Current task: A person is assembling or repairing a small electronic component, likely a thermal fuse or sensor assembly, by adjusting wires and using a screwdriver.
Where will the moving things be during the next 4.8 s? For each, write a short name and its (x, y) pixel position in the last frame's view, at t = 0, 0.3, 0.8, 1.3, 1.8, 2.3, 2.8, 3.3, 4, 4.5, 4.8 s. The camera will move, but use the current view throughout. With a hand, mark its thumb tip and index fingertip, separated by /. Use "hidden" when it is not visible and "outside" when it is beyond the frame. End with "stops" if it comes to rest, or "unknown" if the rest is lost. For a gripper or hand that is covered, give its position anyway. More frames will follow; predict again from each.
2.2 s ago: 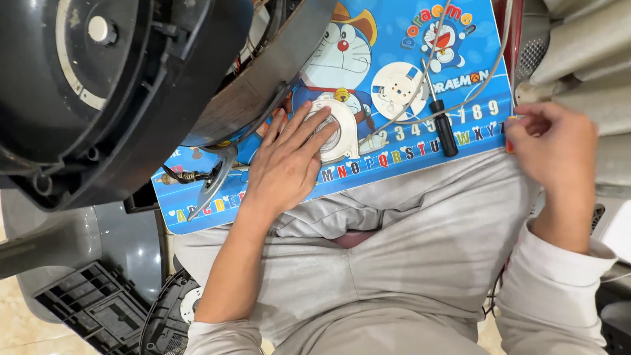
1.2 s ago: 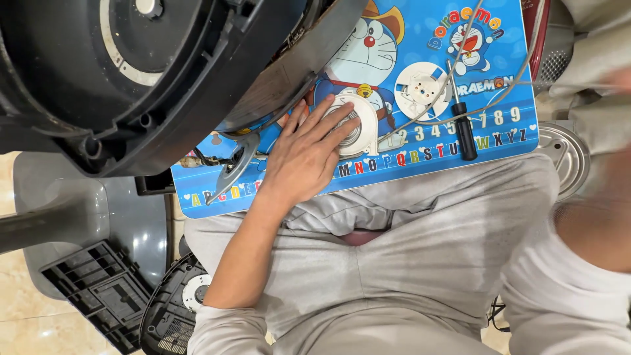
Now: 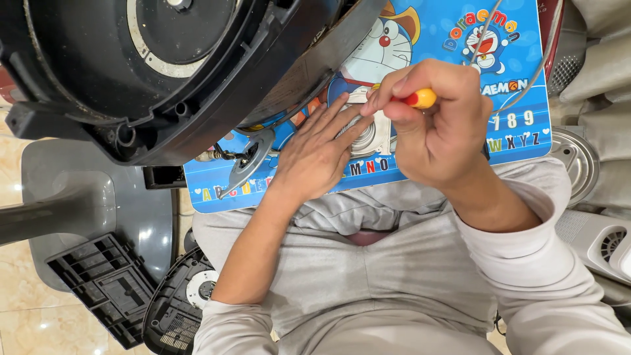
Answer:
yellow and red screwdriver: (406, 98) (411, 94) (409, 86) (430, 86) (413, 75) (395, 60) (404, 70) (414, 66) (433, 84) (439, 88) (451, 79)
white round housing with coiled spring: (363, 126) (364, 126) (356, 126) (359, 126) (356, 126) (351, 125) (351, 121) (356, 122) (359, 117) stops
left hand: (346, 149)/(368, 116) (347, 153)/(373, 132) (347, 146)/(369, 128) (348, 144)/(369, 125) (347, 152)/(369, 126) (350, 154)/(368, 127) (351, 149)/(367, 124) (344, 149)/(369, 125) (357, 148)/(368, 132) (363, 158)/(373, 133) (365, 162)/(379, 136)
right hand: (385, 103)/(410, 85) (395, 100)/(416, 82) (367, 92)/(353, 89) (378, 94)/(364, 94) (366, 90)/(356, 90) (357, 86)/(348, 87) (361, 93)/(357, 97) (369, 92)/(361, 89) (386, 103)/(373, 106) (393, 105)/(380, 106) (403, 101)/(389, 104)

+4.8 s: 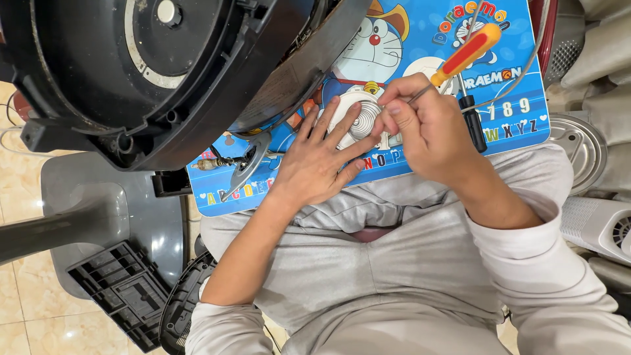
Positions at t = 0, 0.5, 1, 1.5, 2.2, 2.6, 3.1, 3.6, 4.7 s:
yellow and red screwdriver: (440, 77) (445, 88) (428, 112) (433, 100) (459, 83) (464, 76) (440, 30) (402, 34) (380, 73)
left hand: (364, 163)/(376, 136) (363, 159)/(370, 120) (362, 157)/(369, 119) (357, 149)/(369, 119) (365, 131)/(367, 121) (364, 134)/(364, 123) (364, 137)/(363, 126) stops
right hand: (394, 101)/(381, 105) (400, 107)/(387, 111) (389, 121)/(378, 126) (393, 114)/(384, 119) (408, 100)/(397, 105) (416, 92)/(407, 93) (400, 55)/(393, 55) (367, 59)/(358, 57) (353, 99)/(340, 100)

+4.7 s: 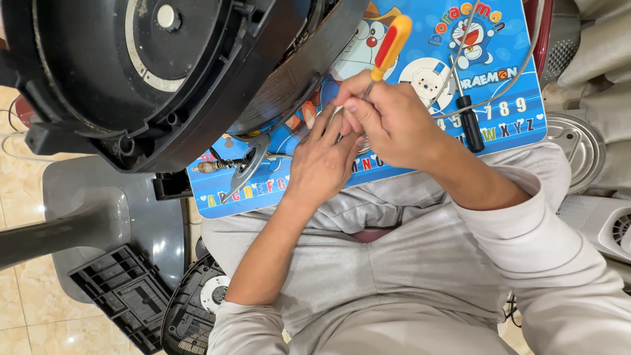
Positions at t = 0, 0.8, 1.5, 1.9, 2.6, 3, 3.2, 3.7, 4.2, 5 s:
yellow and red screwdriver: (379, 73) (403, 63) (405, 74) (408, 73) (440, 78) (447, 67) (436, 52) (399, 28) (354, 66) (349, 71)
left hand: (360, 138)/(360, 128) (364, 141)/(366, 123) (365, 166)/(375, 129) (365, 178)/(375, 131) (364, 180)/(384, 138) (366, 180)/(382, 131) (368, 178)/(381, 129) (368, 179)/(380, 130) (363, 178)/(371, 135) (367, 178)/(361, 140)
right hand: (352, 99)/(340, 101) (367, 92)/(354, 94) (374, 97)/(361, 101) (377, 96)/(364, 101) (405, 99)/(393, 103) (412, 86)/(400, 91) (406, 71)/(395, 69) (370, 56)/(359, 57) (340, 85)/(325, 87) (338, 91)/(322, 93)

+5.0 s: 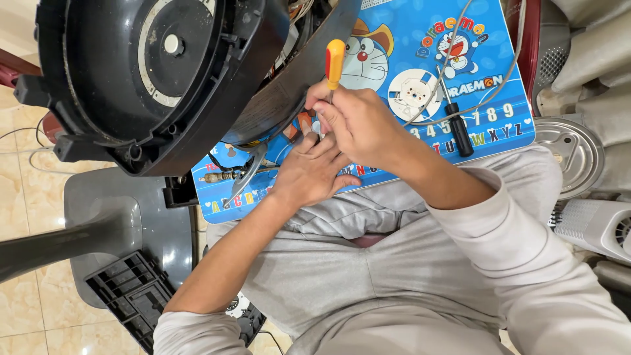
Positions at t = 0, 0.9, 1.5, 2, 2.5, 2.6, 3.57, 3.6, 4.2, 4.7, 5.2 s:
yellow and red screwdriver: (333, 84) (353, 75) (362, 79) (365, 86) (384, 62) (391, 60) (363, 78) (364, 79) (381, 91) (421, 88) (426, 69)
left hand: (359, 184)/(354, 147) (371, 172)/(355, 141) (366, 169)/(354, 143) (346, 166)/(353, 148) (347, 166)/(355, 146) (347, 166)/(355, 146) (345, 170)/(358, 144) (346, 170)/(358, 144) (348, 187)/(363, 146) (348, 186)/(358, 136) (351, 183)/(355, 133)
right hand: (324, 102)/(310, 104) (335, 99)/(322, 102) (338, 102)/(325, 104) (340, 106)/(327, 108) (348, 94)/(341, 93) (350, 91)/(344, 89) (345, 106)/(331, 107) (345, 106)/(332, 107) (358, 112)/(345, 115) (389, 106)/(377, 110) (391, 92)/(381, 91)

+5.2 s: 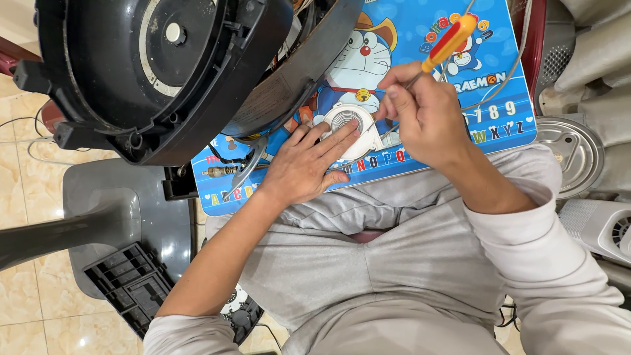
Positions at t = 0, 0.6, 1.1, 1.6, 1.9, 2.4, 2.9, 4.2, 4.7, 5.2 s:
yellow and red screwdriver: (429, 65) (421, 45) (413, 54) (367, 46) (356, 54) (370, 55) (368, 57) (369, 74) (357, 98) (366, 89)
white round housing with coiled spring: (349, 129) (348, 129) (348, 130) (346, 131) (344, 134) (345, 134) (344, 136) (339, 132) stops
left hand: (351, 180)/(356, 130) (351, 176)/(355, 131) (351, 177)/(356, 132) (351, 178)/(355, 132) (352, 178)/(354, 131) (352, 178)/(354, 130) (350, 178)/(353, 133) (374, 189)/(358, 138) (387, 182)/(358, 143) (391, 173)/(359, 141)
right hand: (393, 88)/(383, 88) (384, 70)/(379, 72) (380, 73)/(371, 73) (344, 71)/(333, 72) (334, 82)/(325, 83) (345, 80)/(335, 80) (343, 85)/(332, 84) (342, 100)/(330, 99) (337, 112)/(324, 112) (342, 108)/(331, 105)

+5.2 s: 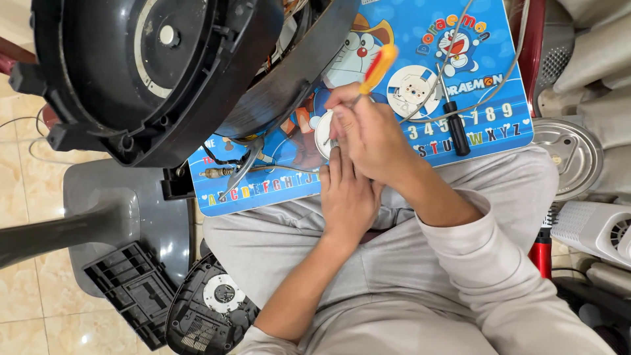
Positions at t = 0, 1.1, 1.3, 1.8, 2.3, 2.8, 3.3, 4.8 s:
yellow and red screwdriver: (366, 89) (435, 118) (435, 117) (436, 117) (436, 118) (435, 118) (446, 112) hidden
white round housing with coiled spring: (336, 134) (344, 132) stops
left hand: (390, 173)/(358, 141) (381, 167)/(358, 137) (380, 167)/(361, 140) (376, 162)/(362, 142) (354, 149)/(351, 157) (350, 151)/(350, 158) (353, 148)/(349, 160) (361, 152)/(356, 152)
right hand: (342, 107)/(331, 104) (383, 122)/(380, 119) (384, 121)/(382, 117) (385, 121)/(383, 117) (384, 122)/(382, 119) (385, 122)/(381, 119) (396, 115)/(392, 109) (409, 91)/(419, 65)

